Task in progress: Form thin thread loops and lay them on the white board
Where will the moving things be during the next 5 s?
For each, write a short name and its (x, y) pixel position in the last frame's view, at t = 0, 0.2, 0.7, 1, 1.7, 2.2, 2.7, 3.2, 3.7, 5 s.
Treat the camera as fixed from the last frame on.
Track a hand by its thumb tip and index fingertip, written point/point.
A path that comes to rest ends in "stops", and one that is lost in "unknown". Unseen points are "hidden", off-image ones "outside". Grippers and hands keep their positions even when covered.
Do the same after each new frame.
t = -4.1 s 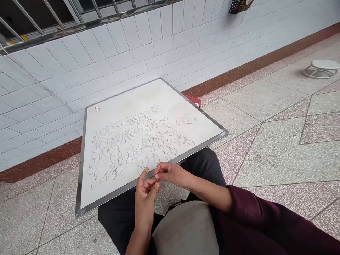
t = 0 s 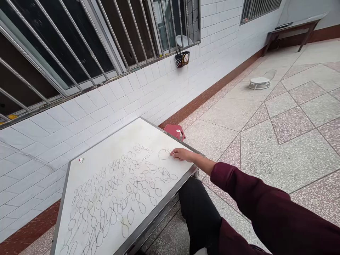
thin thread loop: (175, 153) (166, 164) (147, 218) (143, 235) outside outside outside outside outside outside
right hand: (172, 156)/(171, 157) (167, 165)/(164, 164) (154, 209)/(148, 211) (154, 225)/(143, 231) (142, 254)/(136, 254) outside (142, 250)/(145, 253) outside outside outside

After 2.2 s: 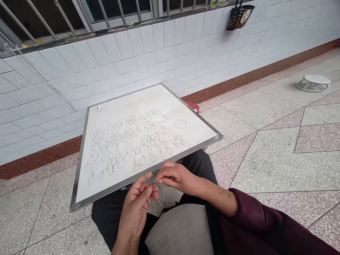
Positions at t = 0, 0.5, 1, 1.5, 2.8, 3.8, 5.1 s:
thin thread loop: (154, 183) (157, 181) (157, 188) (164, 190) (158, 189) (154, 190) (154, 181)
left hand: (151, 185)/(150, 174) (153, 187)/(146, 172) (153, 187)/(143, 172) (164, 190)/(152, 173) (161, 189)/(147, 171) (156, 189)/(145, 176) (158, 185)/(151, 172)
right hand: (159, 181)/(155, 182) (160, 176)/(159, 180) (171, 193)/(152, 177) (167, 196)/(154, 184) (155, 192)/(160, 188) (151, 186)/(156, 188) (154, 182)/(148, 177)

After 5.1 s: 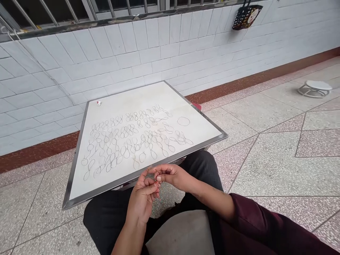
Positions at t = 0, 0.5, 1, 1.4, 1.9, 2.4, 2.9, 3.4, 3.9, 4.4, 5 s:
thin thread loop: (156, 178) (158, 155) (161, 157) (162, 159) (163, 157) (162, 157) (160, 162) (158, 164) (156, 164) (158, 163) (161, 160)
left hand: (160, 182)/(152, 169) (162, 156)/(152, 144) (161, 151)/(148, 143) (162, 153)/(149, 143) (160, 152)/(149, 144) (161, 153)/(150, 145) (161, 157)/(152, 148) (159, 158)/(150, 149) (155, 158)/(145, 147) stops
right hand: (156, 179)/(149, 173) (158, 154)/(155, 150) (161, 160)/(162, 155) (164, 157)/(164, 159) (163, 156)/(164, 158) (161, 159)/(161, 156) (160, 164)/(159, 158) (159, 166)/(157, 160) (158, 166)/(155, 163) (158, 163)/(157, 162) (165, 157)/(163, 162)

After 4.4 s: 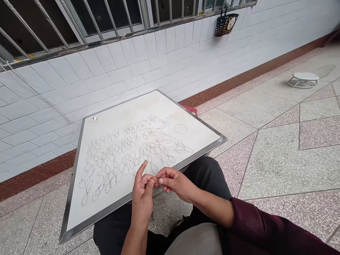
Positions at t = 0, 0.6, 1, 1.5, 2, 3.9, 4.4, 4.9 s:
thin thread loop: (157, 181) (160, 176) (164, 177) (164, 174) (163, 177) (172, 130) hidden hidden
right hand: (157, 180)/(157, 178) (164, 172)/(163, 177) (167, 175)/(165, 176) (167, 173)/(165, 174) (166, 176)/(164, 178) (174, 130)/(173, 133) (183, 123)/(185, 122) (186, 128)/(183, 127)

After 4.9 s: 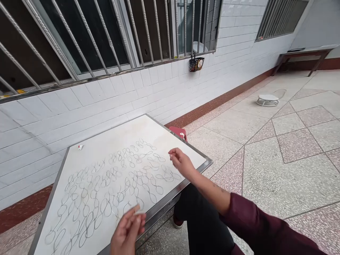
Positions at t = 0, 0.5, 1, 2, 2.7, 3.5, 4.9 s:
thin thread loop: (169, 157) (147, 210) (146, 222) (150, 234) (149, 242) (166, 245) outside
right hand: (172, 155)/(169, 154) (153, 209)/(149, 205) (152, 218)/(148, 217) (151, 230)/(148, 232) (151, 237)/(146, 241) outside/(146, 232) outside/(153, 250)

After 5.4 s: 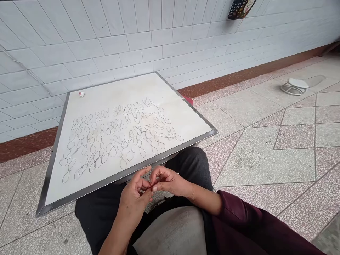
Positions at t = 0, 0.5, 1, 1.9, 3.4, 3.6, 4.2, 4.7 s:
thin thread loop: (151, 187) (150, 185) (151, 183) (153, 185) (150, 183) (149, 184) (146, 186) (145, 182)
left hand: (157, 186)/(151, 169) (155, 188)/(152, 170) (152, 185)/(146, 165) (151, 185)/(145, 168) (149, 184)/(145, 167) (148, 185)/(147, 167) (147, 185)/(139, 169) (143, 188)/(133, 170)
right hand: (154, 192)/(154, 183) (151, 188)/(154, 181) (151, 179)/(150, 182) (153, 187)/(152, 184) (148, 184)/(152, 183) (147, 184)/(152, 183) (147, 182)/(150, 183) (142, 180)/(146, 187)

